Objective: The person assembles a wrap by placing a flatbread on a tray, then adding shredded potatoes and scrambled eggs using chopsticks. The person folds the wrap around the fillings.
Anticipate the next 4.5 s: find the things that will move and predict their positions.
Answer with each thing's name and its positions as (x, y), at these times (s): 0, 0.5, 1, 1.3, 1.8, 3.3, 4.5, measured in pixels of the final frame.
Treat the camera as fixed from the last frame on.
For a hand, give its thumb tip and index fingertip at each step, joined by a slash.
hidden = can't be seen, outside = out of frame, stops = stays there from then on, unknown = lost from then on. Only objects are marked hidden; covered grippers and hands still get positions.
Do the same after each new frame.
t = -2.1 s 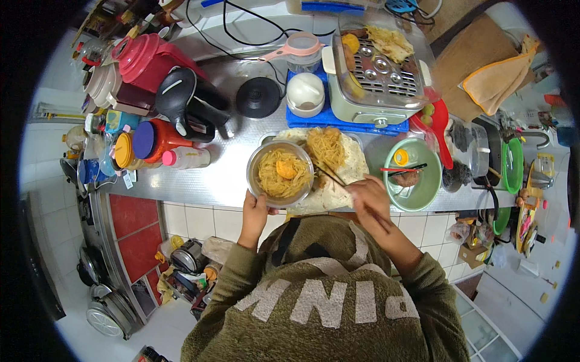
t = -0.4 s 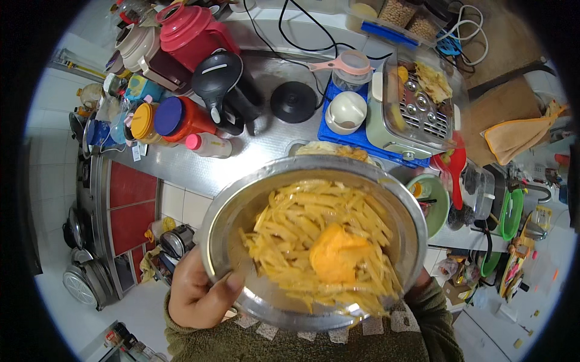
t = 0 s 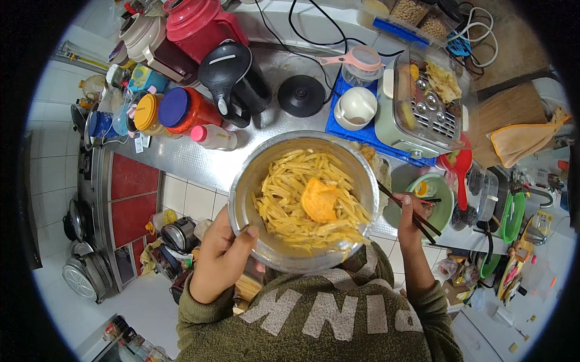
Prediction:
steel bowl of shredded potatoes: (304, 201) (295, 200) (300, 201) (306, 203) (306, 211) (264, 184) (251, 172)
pair of dark wooden chopsticks: (408, 213) (414, 208) (402, 263) (368, 265) (390, 250) (398, 212) (386, 200)
left hand: (252, 226)/(255, 199) (249, 222)/(254, 197) (253, 223)/(258, 198) (264, 226)/(271, 199) (266, 232)/(276, 208) (246, 202)/(249, 191) (275, 234)/(277, 234)
right hand: (407, 197)/(395, 197) (436, 204)/(417, 202) (459, 283)/(422, 272) (374, 289)/(365, 265) (452, 233)/(416, 248) (425, 213)/(413, 204) (391, 195)/(384, 194)

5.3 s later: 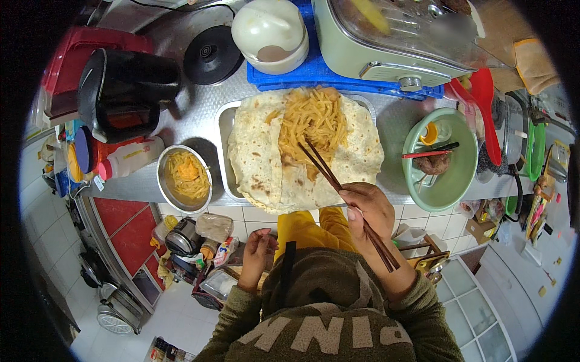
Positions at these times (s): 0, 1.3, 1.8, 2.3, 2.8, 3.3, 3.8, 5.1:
pair of dark wooden chopsticks: (349, 204) (371, 203) (379, 189) (362, 202) (380, 207) (434, 225) (417, 279) (410, 277)
left hand: (265, 236)/(269, 232) (263, 235)/(267, 229) (255, 231)/(260, 223) (236, 216)/(241, 210) (235, 204)/(243, 209) (235, 214)/(229, 219) (275, 187)/(278, 179) (440, 189)/(434, 181)
right hand: (350, 204)/(347, 194) (380, 197)/(370, 191) (385, 178)/(370, 175) (366, 194)/(362, 184) (382, 192)/(376, 191) (459, 224)/(433, 213) (424, 290)/(418, 282) (420, 278)/(417, 275)

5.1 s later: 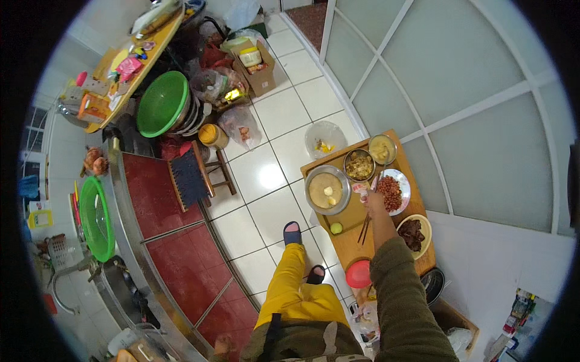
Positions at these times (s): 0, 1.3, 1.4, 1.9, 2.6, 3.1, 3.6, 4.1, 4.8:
pair of dark wooden chopsticks: (368, 215) (283, 360) outside hidden hidden outside hidden hidden outside
steel bowl of scrambled eggs: (359, 165) (278, 316) (278, 326) (276, 359) outside outside outside stops
left hand: (228, 332)/(229, 331) outside/(232, 354) outside outside outside outside outside outside outside
right hand: (367, 189)/(365, 191) outside/(274, 358) outside unknown

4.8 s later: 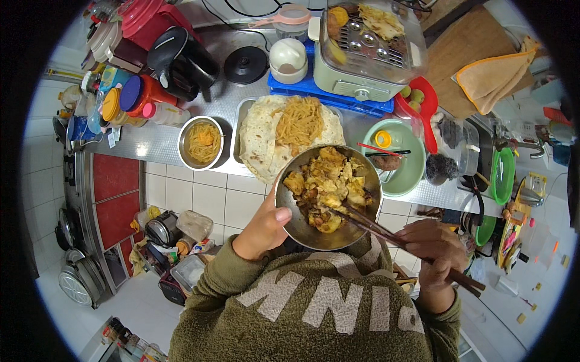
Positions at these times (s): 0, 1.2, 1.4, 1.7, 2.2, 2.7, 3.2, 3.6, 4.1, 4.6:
pair of dark wooden chopsticks: (405, 247) (346, 130) (344, 130) (354, 153) (332, 184) (352, 179) (358, 168) (358, 163) (409, 249) (408, 244)
steel bowl of scrambled eggs: (327, 197) (282, 184) (281, 177) (280, 165) (282, 169) (289, 170) (288, 161) (285, 161) (282, 200) (282, 200)
left hand: (289, 209)/(304, 164) (260, 191)/(265, 176) (259, 186)/(267, 172) (259, 175)/(267, 160) (263, 183)/(259, 159) (267, 185)/(268, 162) (266, 174)/(272, 156) (265, 175)/(263, 155) (242, 243)/(253, 172) (240, 241)/(257, 170)
right hand: (444, 258)/(412, 248) (348, 119)/(337, 125) (350, 117)/(338, 122) (371, 141)/(349, 149) (328, 190)/(326, 181) (372, 165)/(350, 177) (379, 152)/(357, 162) (379, 147)/(357, 158) (435, 172)/(415, 206) (441, 175)/(413, 209)

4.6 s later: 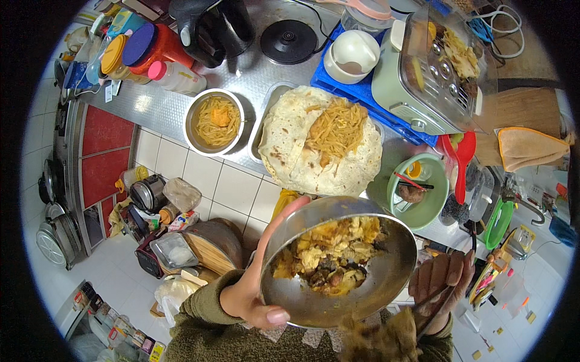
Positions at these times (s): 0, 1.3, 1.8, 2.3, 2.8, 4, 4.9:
pair of dark wooden chopsticks: (433, 310) (401, 309) (424, 288) (408, 258) (388, 198) (382, 208) (373, 189)
steel bowl of scrambled eggs: (338, 262) hidden hidden (324, 210) (320, 169) (305, 178) (319, 177)
right hand: (479, 253)/(451, 284) (432, 344)/(410, 322) (469, 328)/(437, 295) (397, 269)/(399, 252) (404, 192)/(385, 194) (390, 212)/(378, 203) (392, 186)/(371, 183)

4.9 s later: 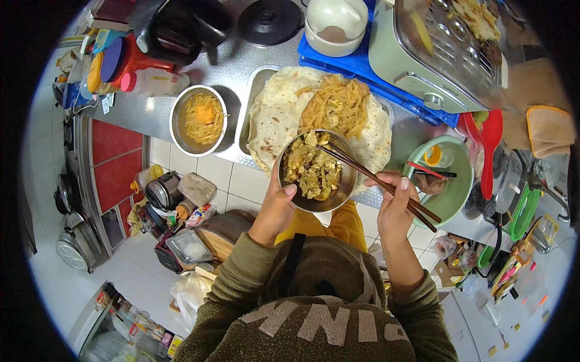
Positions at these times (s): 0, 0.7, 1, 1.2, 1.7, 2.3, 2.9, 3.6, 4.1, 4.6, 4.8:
pair of dark wooden chopsticks: (381, 184) (381, 173) (389, 172) (392, 192) (368, 220) (390, 211) (403, 167) (400, 185) (393, 202) (392, 178) (387, 176)
steel bowl of scrambled eggs: (317, 170) (312, 174) (307, 175) (307, 177) (318, 191) (324, 177) (295, 179) (276, 185) (276, 186) (274, 183) (266, 183)
left hand: (294, 185)/(291, 153) (290, 181)/(290, 157) (283, 184)/(284, 161) (281, 188)/(286, 163) (290, 199)/(295, 164) (300, 185)/(300, 155) (270, 189)/(276, 162) (248, 197)/(262, 173) (248, 198)/(265, 176) (246, 193)/(262, 172) (239, 196)/(255, 174)
right hand: (404, 179)/(378, 176) (406, 164)/(380, 167) (414, 165)/(388, 166) (415, 183)/(386, 186) (366, 224)/(359, 212) (404, 207)/(385, 201) (417, 154)/(397, 152) (417, 177)/(396, 174) (394, 191)/(389, 186) (412, 169)/(388, 167) (404, 164)/(383, 165)

